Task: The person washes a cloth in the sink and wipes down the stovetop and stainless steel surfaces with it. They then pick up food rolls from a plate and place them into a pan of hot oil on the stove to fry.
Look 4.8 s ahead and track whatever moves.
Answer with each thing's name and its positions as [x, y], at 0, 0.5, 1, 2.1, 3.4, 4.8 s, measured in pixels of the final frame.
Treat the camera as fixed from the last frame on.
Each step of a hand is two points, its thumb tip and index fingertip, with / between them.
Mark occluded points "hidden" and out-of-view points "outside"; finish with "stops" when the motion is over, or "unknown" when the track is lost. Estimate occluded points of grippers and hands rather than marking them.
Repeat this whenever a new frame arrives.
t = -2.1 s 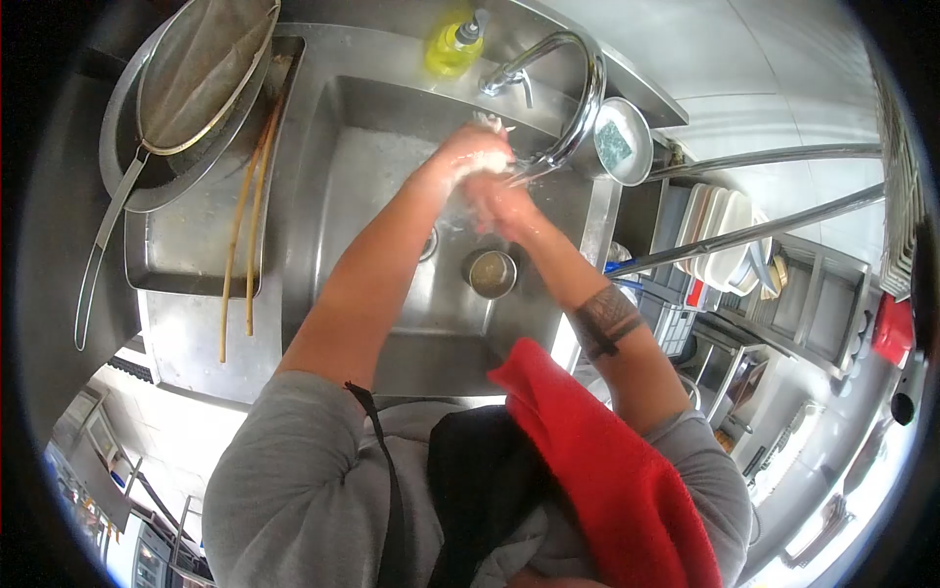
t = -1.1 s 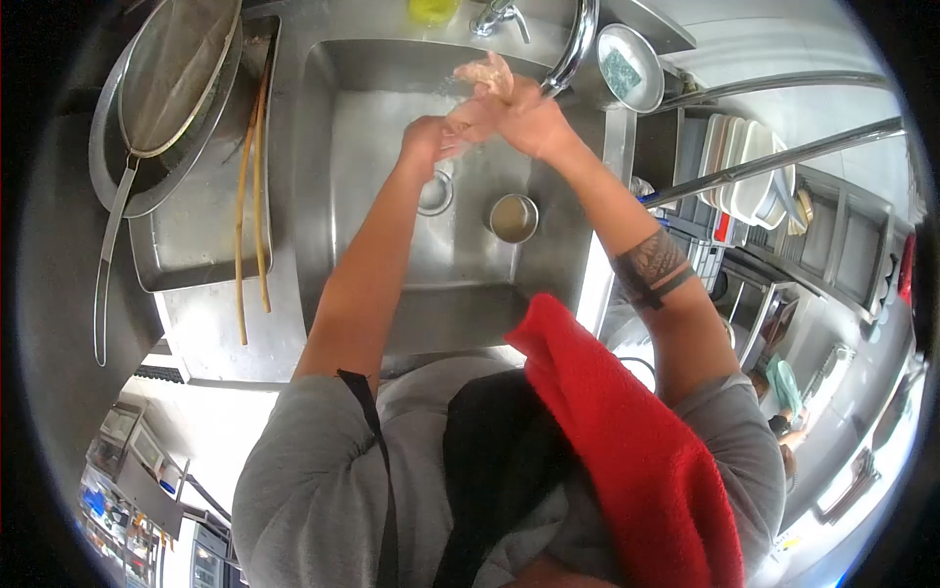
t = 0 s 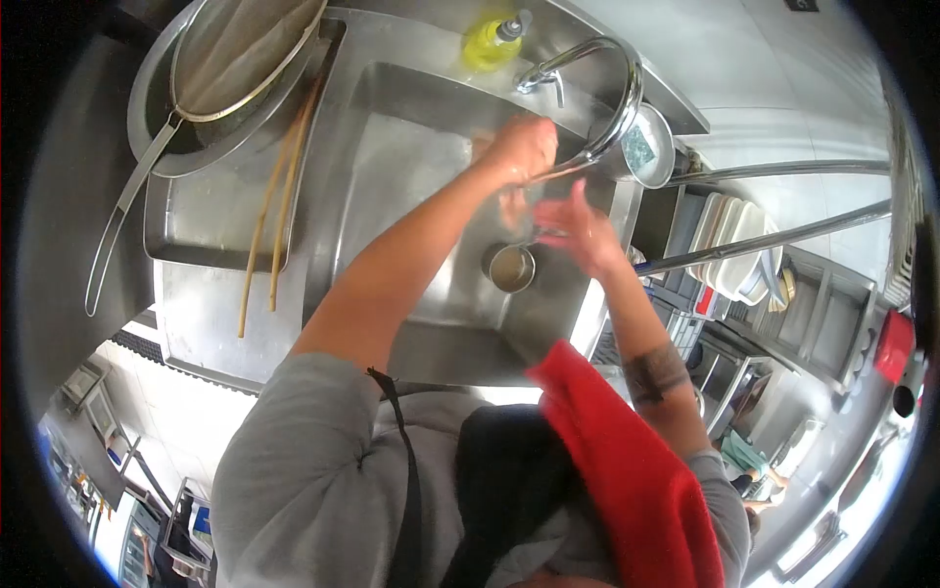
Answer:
pale peach cleaning cloth: [511, 198] [529, 171] [527, 158] [519, 141] [547, 192] [522, 173]
left hand: [550, 144]/[548, 141] [518, 181]/[541, 161] [513, 125]/[538, 117] [473, 134]/[501, 142] [521, 151]/[528, 132] [537, 136]/[550, 128]
right hand: [560, 196]/[548, 202] [536, 147]/[513, 149] [553, 143]/[531, 132] [514, 153]/[508, 164] [586, 219]/[575, 221] [554, 149]/[513, 150]

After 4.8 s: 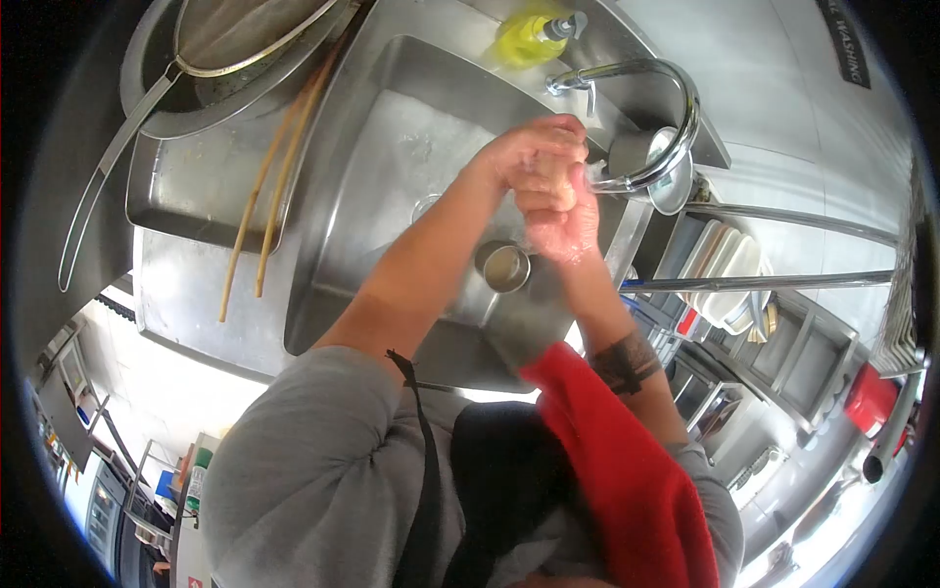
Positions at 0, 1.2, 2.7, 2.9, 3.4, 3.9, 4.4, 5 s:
pale peach cleaning cloth: [546, 182] [638, 109] [423, 430] [276, 519] [125, 424] [65, 358] hidden hidden
left hand: [568, 147]/[581, 139] [533, 178]/[515, 163] [294, 465]/[297, 454] [202, 424]/[200, 411] [153, 464]/[155, 452] unknown
right hand: [585, 165]/[542, 158] [645, 96]/[638, 77] [409, 450]/[422, 419] [281, 526]/[281, 502] [136, 438]/[126, 419] [70, 368]/[67, 351] unknown

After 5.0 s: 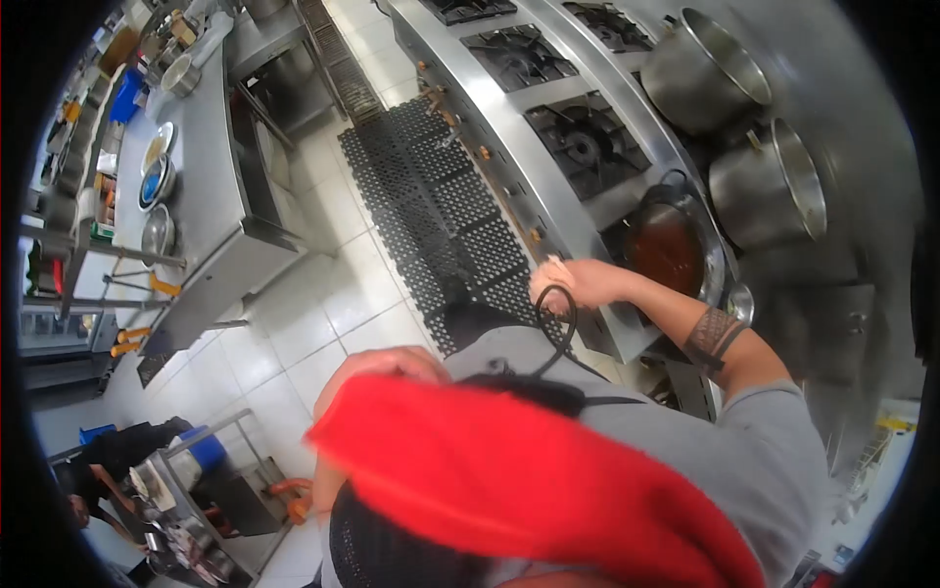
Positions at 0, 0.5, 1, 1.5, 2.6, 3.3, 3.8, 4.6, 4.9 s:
pale peach cleaning cloth: [551, 281] [416, 91] [418, 23] [392, 54] [403, 60] [403, 50] [326, 43] [359, 14] outside
left hand: [387, 377]/[429, 381] [422, 110]/[416, 98] [394, 19]/[385, 19] [387, 47]/[383, 46] [395, 58]/[389, 56] [397, 13]/[395, 4] [360, 4]/outside outside outside
right hand: [547, 305]/[539, 290] [411, 90]/[419, 101] [425, 29]/[433, 24] outside outside [424, 62]/[430, 61] [388, 23]/[391, 18] [418, 35]/[427, 35] outside

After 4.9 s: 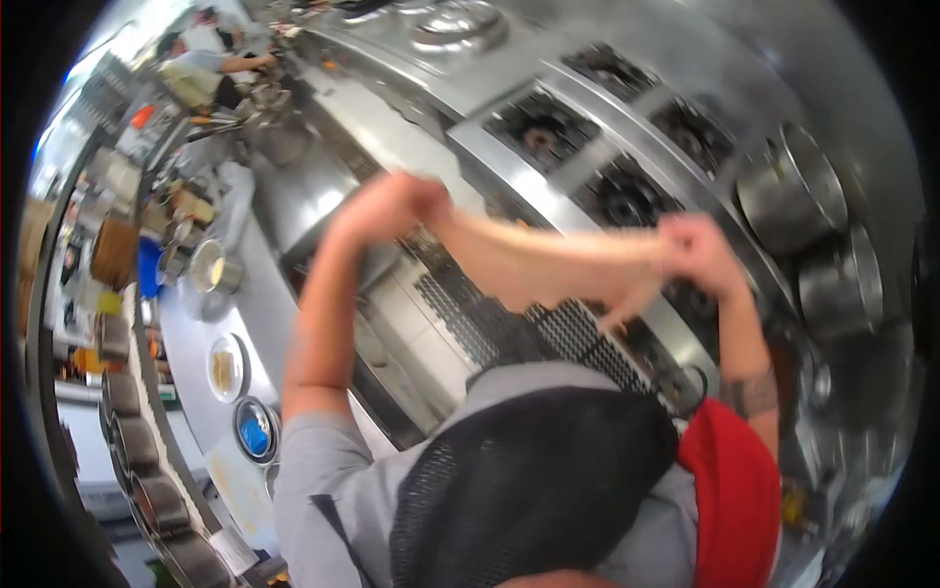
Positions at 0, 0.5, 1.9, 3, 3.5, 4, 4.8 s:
pale peach cleaning cloth: [551, 265] [542, 257] [752, 446] [469, 135] [669, 330] [755, 277] [705, 187]
left hand: [421, 213]/[441, 206] [485, 241]/[488, 243] [659, 447]/[659, 443] [427, 334]/[426, 334] [438, 274]/[438, 275] [489, 225]/[491, 228] [476, 183]/[477, 188]
right hand: [654, 267]/[668, 256] [605, 264]/[607, 244] [741, 444]/[753, 438] [460, 151]/[455, 131] [655, 334]/[672, 323] [771, 282]/[771, 285] [710, 184]/[715, 192]

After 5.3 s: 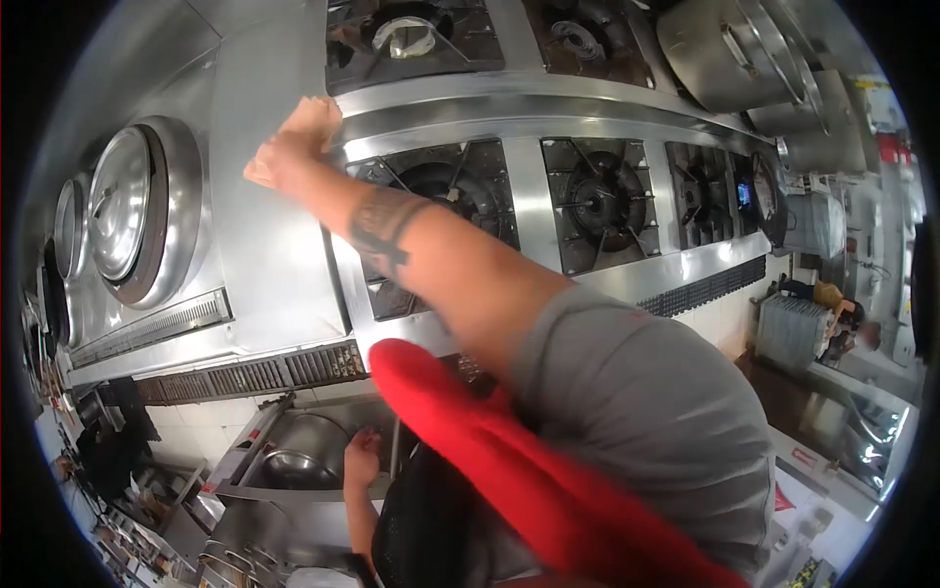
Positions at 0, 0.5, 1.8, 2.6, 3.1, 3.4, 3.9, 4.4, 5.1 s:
pale peach cleaning cloth: [301, 129] [593, 96] [673, 135] [326, 178] [479, 333] [647, 287] [521, 128] [569, 312] [595, 300]
left hand: [378, 437]/[371, 430] [395, 420]/[394, 412] [463, 385]/[460, 377] [387, 462]/[388, 458] [413, 450]/[410, 442] [439, 462]/[440, 458] [390, 443]/[390, 438] [378, 417]/[383, 409] [396, 398]/[397, 395]
right hand: [297, 125]/[290, 143] [571, 93]/[580, 77] [664, 129]/[664, 131] [324, 216]/[321, 207] [489, 364]/[483, 351] [651, 275]/[650, 274] [513, 140]/[508, 124] [574, 326]/[567, 312] [597, 325]/[590, 308]

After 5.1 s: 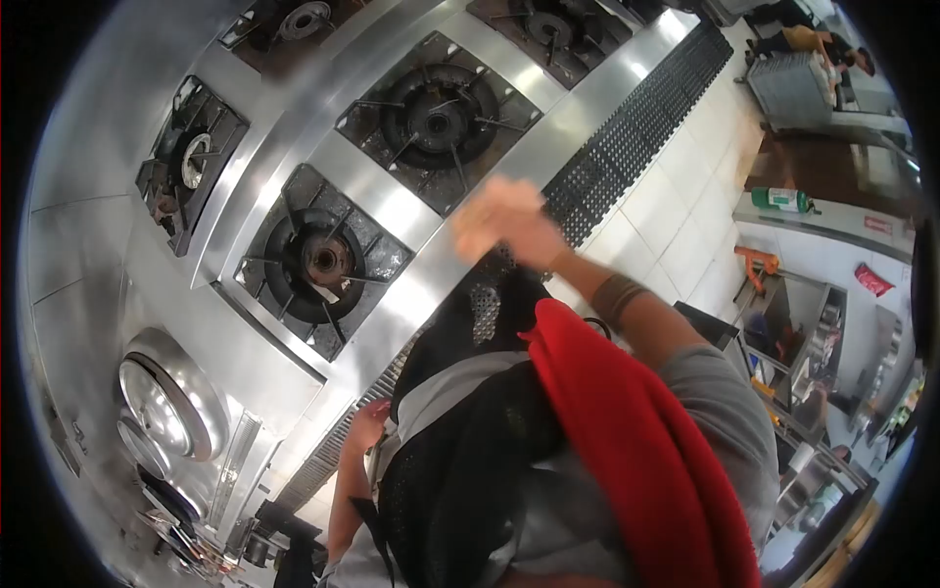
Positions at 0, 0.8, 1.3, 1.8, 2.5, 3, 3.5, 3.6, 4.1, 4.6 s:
pale peach cleaning cloth: [492, 215] [473, 20] [632, 75] [664, 29] outside [345, 97] outside outside outside [268, 153]
left hand: [387, 409]/[390, 403] [481, 341]/[477, 337] [491, 335]/[485, 330] [531, 276]/[529, 278] [548, 331]/[544, 330] [485, 378]/[480, 371] [454, 338]/[452, 335] [454, 303]/[449, 302] [481, 313]/[476, 307] [407, 437]/[405, 428]
right hand: [513, 236]/[493, 225] [467, 38]/[460, 21] [634, 94]/[624, 72] [661, 41]/[662, 28] outside [341, 75]/[333, 90] outside outside outside [242, 151]/[277, 143]

